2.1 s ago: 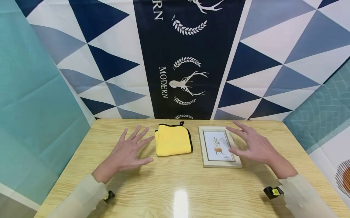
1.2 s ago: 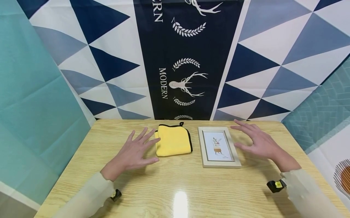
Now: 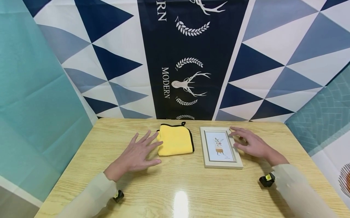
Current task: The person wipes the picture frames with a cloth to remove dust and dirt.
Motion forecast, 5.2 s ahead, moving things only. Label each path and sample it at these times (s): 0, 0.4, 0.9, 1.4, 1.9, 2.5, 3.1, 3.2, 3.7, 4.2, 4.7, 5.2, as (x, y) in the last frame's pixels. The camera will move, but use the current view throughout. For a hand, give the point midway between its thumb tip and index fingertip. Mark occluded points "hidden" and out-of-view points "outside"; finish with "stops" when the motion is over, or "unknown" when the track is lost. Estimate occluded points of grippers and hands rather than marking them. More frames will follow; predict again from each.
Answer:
yellow cloth with black trim: (175, 140) (175, 140) (175, 140) (175, 140) (175, 140) (175, 140) (176, 139) (176, 139) (177, 137) (180, 134) (184, 129) (191, 126)
left hand: (167, 152) (168, 152) (168, 153) (172, 147) (180, 144) (182, 150) (179, 144) (179, 144) (180, 141) (182, 135) (186, 126) (193, 123)

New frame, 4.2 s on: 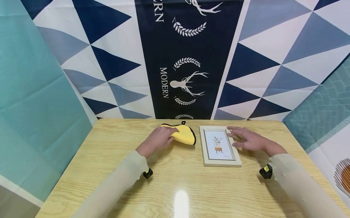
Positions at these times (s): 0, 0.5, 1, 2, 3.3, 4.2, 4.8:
yellow cloth with black trim: (178, 133) (183, 128) (189, 125) (197, 131) (196, 131) (199, 144) (200, 147)
left hand: (181, 134) (185, 126) (191, 123) (207, 137) (207, 137) (208, 152) (209, 155)

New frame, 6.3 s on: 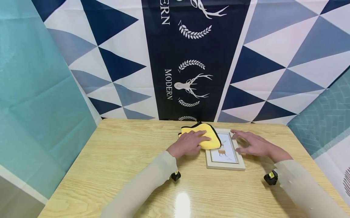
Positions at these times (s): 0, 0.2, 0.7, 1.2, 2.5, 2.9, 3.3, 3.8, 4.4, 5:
yellow cloth with black trim: (201, 136) (200, 134) (201, 134) (201, 138) (204, 153) (204, 150) (202, 142) (202, 134) (201, 133) (197, 129)
left hand: (211, 141) (211, 140) (211, 140) (211, 145) (213, 161) (213, 157) (213, 149) (212, 140) (212, 137) (203, 126)

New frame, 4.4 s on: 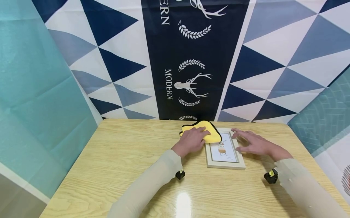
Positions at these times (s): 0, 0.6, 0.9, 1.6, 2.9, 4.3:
yellow cloth with black trim: (202, 132) (198, 128) (195, 127) (190, 129) (200, 134) (201, 143)
left hand: (212, 136) (203, 125) (199, 123) (195, 121) (210, 129) (210, 141)

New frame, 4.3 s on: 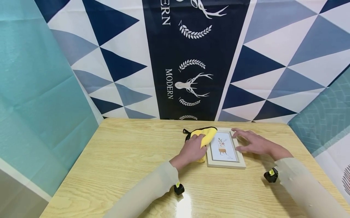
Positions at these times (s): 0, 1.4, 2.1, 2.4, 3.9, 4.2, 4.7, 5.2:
yellow cloth with black trim: (201, 142) (203, 156) (203, 152) (203, 147) (201, 137) (201, 137) (201, 143) (202, 150)
left hand: (211, 141) (212, 155) (212, 149) (213, 144) (211, 133) (211, 134) (212, 140) (212, 149)

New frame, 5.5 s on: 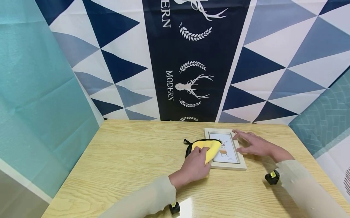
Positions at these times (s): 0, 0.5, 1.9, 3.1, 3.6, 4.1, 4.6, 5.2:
yellow cloth with black trim: (204, 155) (205, 157) (202, 141) (201, 135) (203, 139) (204, 144) (207, 149) (207, 157)
left hand: (214, 156) (215, 160) (212, 139) (209, 131) (210, 136) (210, 142) (213, 152) (216, 166)

